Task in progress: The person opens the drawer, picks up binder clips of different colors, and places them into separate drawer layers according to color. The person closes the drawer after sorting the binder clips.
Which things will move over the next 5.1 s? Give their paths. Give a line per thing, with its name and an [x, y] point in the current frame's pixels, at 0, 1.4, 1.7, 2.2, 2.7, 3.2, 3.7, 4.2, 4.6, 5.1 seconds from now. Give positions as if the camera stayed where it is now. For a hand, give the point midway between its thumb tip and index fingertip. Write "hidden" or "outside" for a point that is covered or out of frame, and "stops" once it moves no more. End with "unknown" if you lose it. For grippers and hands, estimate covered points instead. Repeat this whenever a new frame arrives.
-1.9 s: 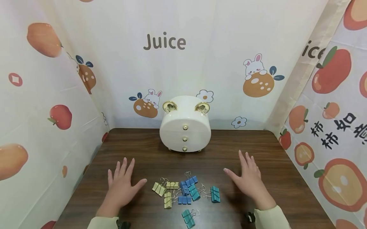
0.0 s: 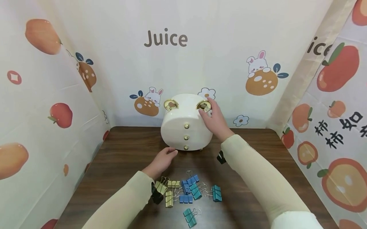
left hand: [176, 151] [182, 149] [183, 148] [186, 149] [189, 151] [190, 149] [190, 149] [190, 150] [190, 152] [189, 155]
right hand: [204, 102] [197, 107] stops

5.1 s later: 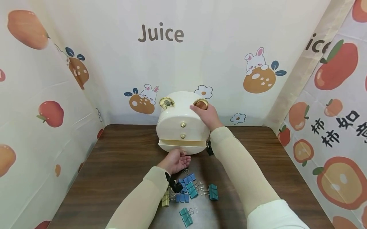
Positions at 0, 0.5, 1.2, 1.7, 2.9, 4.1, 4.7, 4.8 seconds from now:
left hand: [186, 154] [185, 157] [186, 160] [178, 158] [168, 164] [159, 182] [156, 185] [156, 185]

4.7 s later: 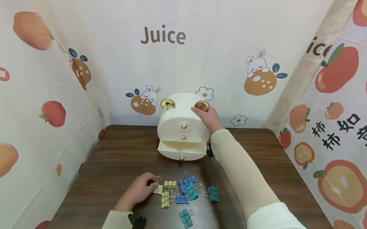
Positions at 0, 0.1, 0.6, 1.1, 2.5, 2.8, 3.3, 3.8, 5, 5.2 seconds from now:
yellow binder clip: [158, 189] [158, 189] [158, 183] [160, 170] [172, 147] [173, 145] [174, 145] [174, 147] [179, 148] [181, 149]
left hand: [157, 186] [156, 186] [156, 180] [158, 167] [171, 144] [172, 143] [172, 144] [173, 147] [176, 153] [177, 154]

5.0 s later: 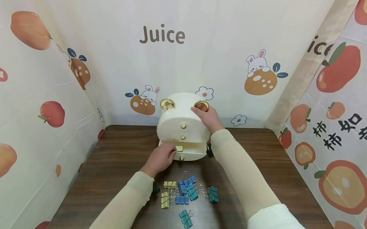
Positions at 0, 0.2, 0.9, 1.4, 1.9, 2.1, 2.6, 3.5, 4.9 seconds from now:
left hand: [176, 154] [177, 154] [179, 153] [179, 153] [178, 153] [177, 153] [172, 162] [172, 177] [172, 184]

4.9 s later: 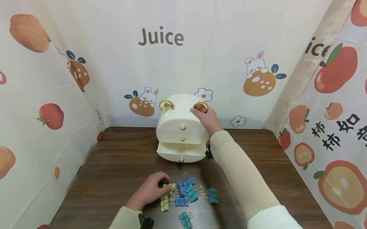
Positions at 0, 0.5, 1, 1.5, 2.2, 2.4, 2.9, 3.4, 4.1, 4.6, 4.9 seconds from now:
yellow binder clip: [170, 186] [171, 186] [171, 187] [171, 187] [171, 188] [170, 187] [167, 183] [167, 158] [171, 142] [175, 143] [175, 144]
left hand: [171, 186] [173, 190] [170, 188] [171, 185] [171, 186] [170, 186] [167, 182] [166, 158] [169, 140] [172, 142] [172, 142]

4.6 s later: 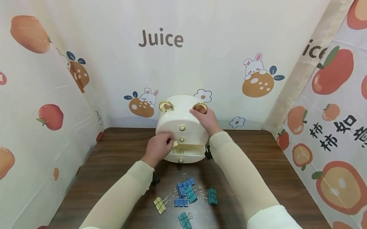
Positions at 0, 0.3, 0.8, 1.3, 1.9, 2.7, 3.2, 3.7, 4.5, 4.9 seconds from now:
yellow binder clip: [175, 144] [175, 144] [177, 149] stops
left hand: [171, 142] [172, 142] [174, 146] [173, 148] [173, 149] [172, 152] [175, 158] [174, 167] [172, 184] [170, 193]

